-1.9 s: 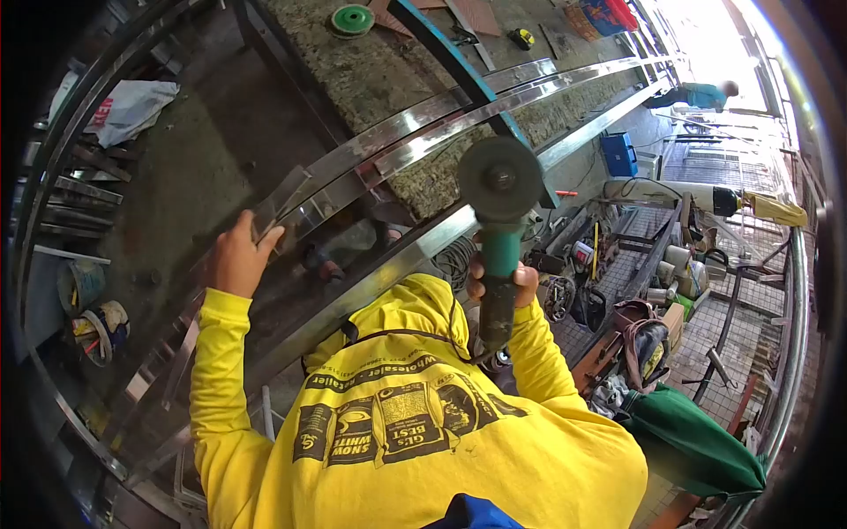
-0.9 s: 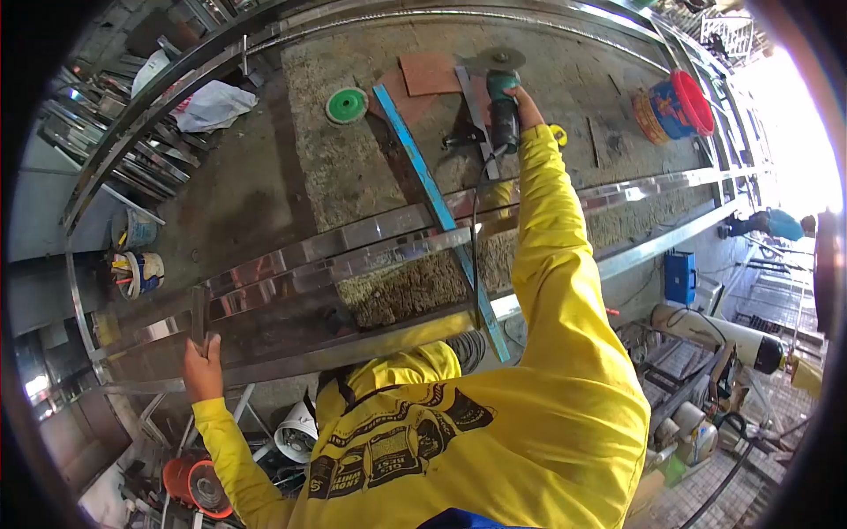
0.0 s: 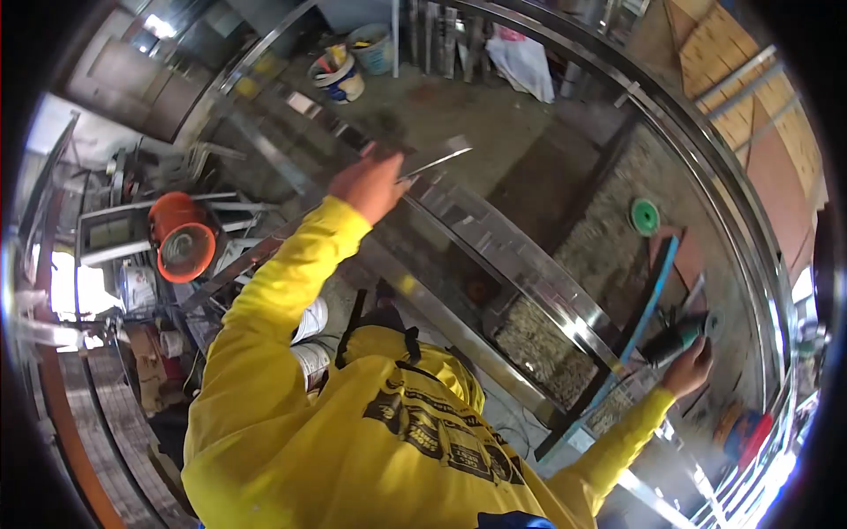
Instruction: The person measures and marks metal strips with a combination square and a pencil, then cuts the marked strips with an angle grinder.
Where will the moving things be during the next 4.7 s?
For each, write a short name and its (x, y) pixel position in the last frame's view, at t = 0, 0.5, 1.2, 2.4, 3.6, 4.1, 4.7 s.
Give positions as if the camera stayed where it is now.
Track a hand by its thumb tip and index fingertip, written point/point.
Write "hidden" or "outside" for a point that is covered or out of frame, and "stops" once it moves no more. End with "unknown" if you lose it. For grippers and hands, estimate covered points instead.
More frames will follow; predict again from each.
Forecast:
shorter shiny steel strip: (413, 167) (291, 162) (261, 49) (295, 38) (288, 28) (286, 35) (286, 44)
left hand: (407, 177)/(397, 164) (400, 102)/(392, 90) (208, 143)/(207, 151) (208, 113)/(213, 124) (212, 104)/(215, 113) (213, 116)/(218, 125) (214, 110)/(217, 118)
right hand: (703, 338)/(708, 337) (268, 219)/(268, 193) (256, 39)/(261, 40) (291, 30)/(302, 31) stops

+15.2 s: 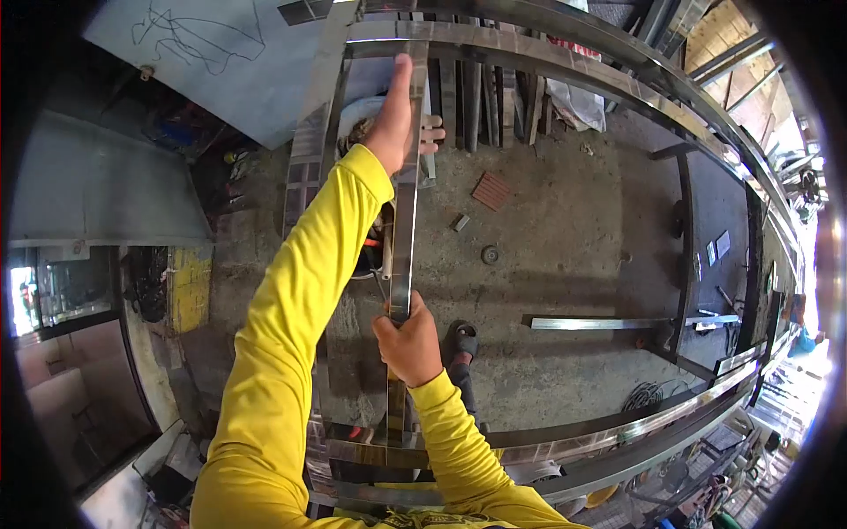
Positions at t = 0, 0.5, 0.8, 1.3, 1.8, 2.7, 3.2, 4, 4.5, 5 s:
shorter shiny steel strip: (404, 225) (411, 223) (408, 234) (391, 384) (391, 384) hidden hidden hidden hidden hidden
long shiny steel strip: hidden hidden hidden hidden hidden (720, 322) (720, 322) (729, 335) (720, 332) (730, 340)
left hand: (388, 59)/(424, 93) (374, 73)/(418, 113) (333, 138)/(356, 131) (308, 427)/(314, 430) (336, 496)/(343, 493) (680, 487)/(671, 487) (731, 443)/(726, 443) (762, 408)/(759, 407) (760, 406)/(756, 404) (756, 409)/(752, 406)
right hand: (379, 318)/(386, 310) (379, 319)/(389, 314) (375, 307)/(386, 310) (482, 393)/(472, 385) (504, 518)/(504, 510) (682, 487)/(681, 484) (725, 442)/(723, 442) (768, 367)/(772, 357) (759, 364)/(761, 358) (759, 361)/(763, 358)

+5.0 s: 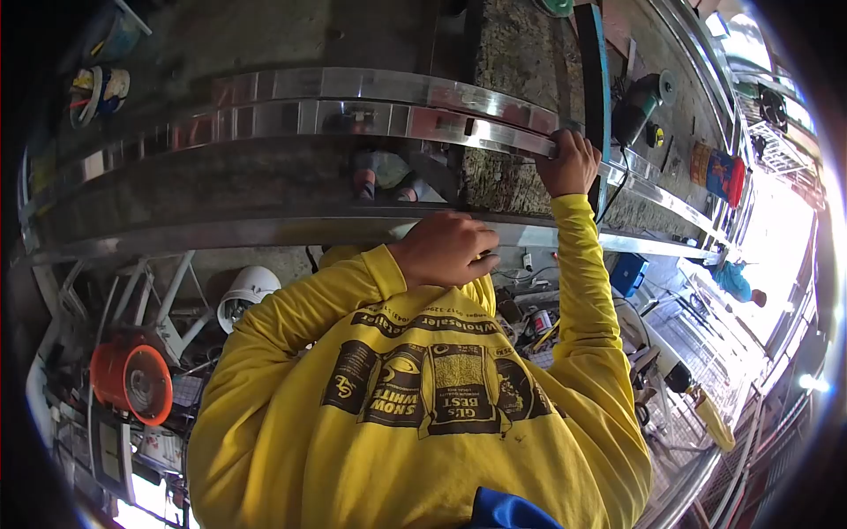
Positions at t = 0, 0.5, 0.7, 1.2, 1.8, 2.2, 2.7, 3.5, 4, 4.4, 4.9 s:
long shiny steel strip: (437, 93) (505, 108) (505, 109) (503, 110) (575, 133) (563, 129) (553, 127) (497, 110) (524, 119) (421, 86) (421, 86)
blue metal bar: (598, 112) (598, 112) (598, 112) (598, 112) (598, 112) (597, 150) (598, 148) (586, 138) (585, 142) (609, 140) (609, 140)
dark pencil: (482, 255) (484, 247) (486, 245) (528, 221) hidden hidden hidden hidden hidden hidden hidden
left hand: (494, 263)/(481, 250) (504, 257)/(492, 245) (512, 248)/(496, 243) (543, 221)/(529, 218) (573, 182)/(567, 152) (576, 188)/(589, 147) (535, 172)/(542, 132) (313, 149)/(308, 111) (386, 159)/(374, 128) (405, 169)/(394, 118) (422, 207)/(408, 188)
right hand: (543, 147)/(552, 139) (477, 134)/(482, 124) (449, 148)/(462, 127) (586, 170)/(591, 155) (644, 162)/(642, 166) (589, 223)/(604, 206) (565, 234)/(585, 217) (563, 236)/(584, 218) (570, 237)/(588, 219) (660, 176)/(656, 177) (613, 87)/(622, 69)

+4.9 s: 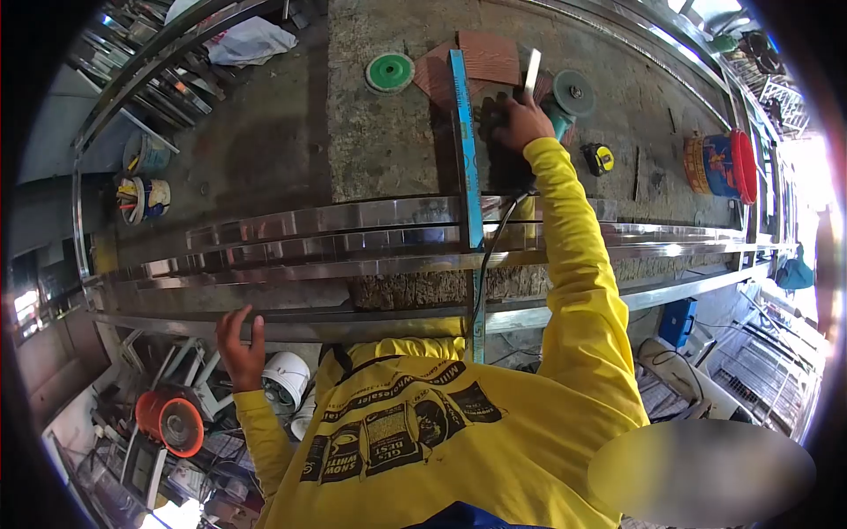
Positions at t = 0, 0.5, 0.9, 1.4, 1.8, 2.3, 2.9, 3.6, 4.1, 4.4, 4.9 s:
combination square: (523, 95) (514, 134) (500, 133) stops
yellow and black tape measure: (600, 159) (600, 159) (600, 159) (621, 153) (370, 276) (287, 304) (195, 306) (240, 283) (406, 278) (442, 283) (437, 287)
left hand: (258, 319)/(248, 307) (296, 296)/(293, 288) (299, 299)/(296, 292) (313, 323)/(311, 318) (316, 286)/(331, 282) (211, 306)/(205, 308) (143, 301)/(147, 302) (130, 273)/(130, 271) (224, 271)/(222, 250) (294, 264)/(293, 257) (279, 272)/(284, 276)
right hand: (495, 132)/(504, 104) (502, 142)/(508, 115) (556, 135)/(566, 116) (606, 152)/(629, 142) (398, 264)/(417, 240) (278, 321)/(270, 297) (206, 315)/(196, 295) (238, 299)/(230, 275) (392, 296)/(391, 269) (441, 295)/(442, 266) (432, 292)/(439, 271)

